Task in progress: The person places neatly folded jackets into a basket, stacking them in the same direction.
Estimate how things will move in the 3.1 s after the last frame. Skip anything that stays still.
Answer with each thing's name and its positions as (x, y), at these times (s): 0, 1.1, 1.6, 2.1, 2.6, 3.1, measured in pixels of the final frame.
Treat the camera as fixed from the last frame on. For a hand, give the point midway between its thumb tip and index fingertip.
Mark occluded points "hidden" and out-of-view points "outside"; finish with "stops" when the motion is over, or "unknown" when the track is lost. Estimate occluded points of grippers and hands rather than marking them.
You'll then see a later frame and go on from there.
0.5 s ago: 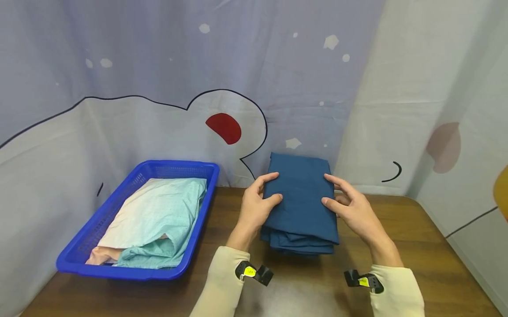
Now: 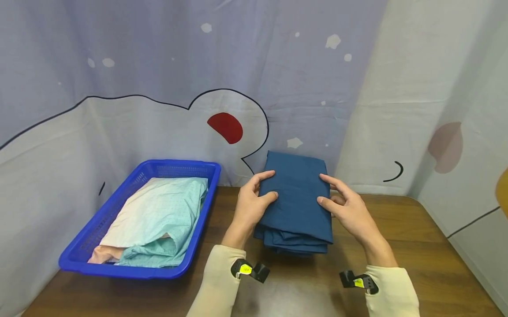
folded dark blue jacket: (294, 202) (289, 200) (284, 200) (281, 198) (273, 198) (267, 198)
left hand: (273, 182) (267, 181) (264, 180) (258, 179) (251, 179) (245, 179)
right hand: (315, 185) (308, 184) (305, 184) (301, 184) (293, 184) (287, 184)

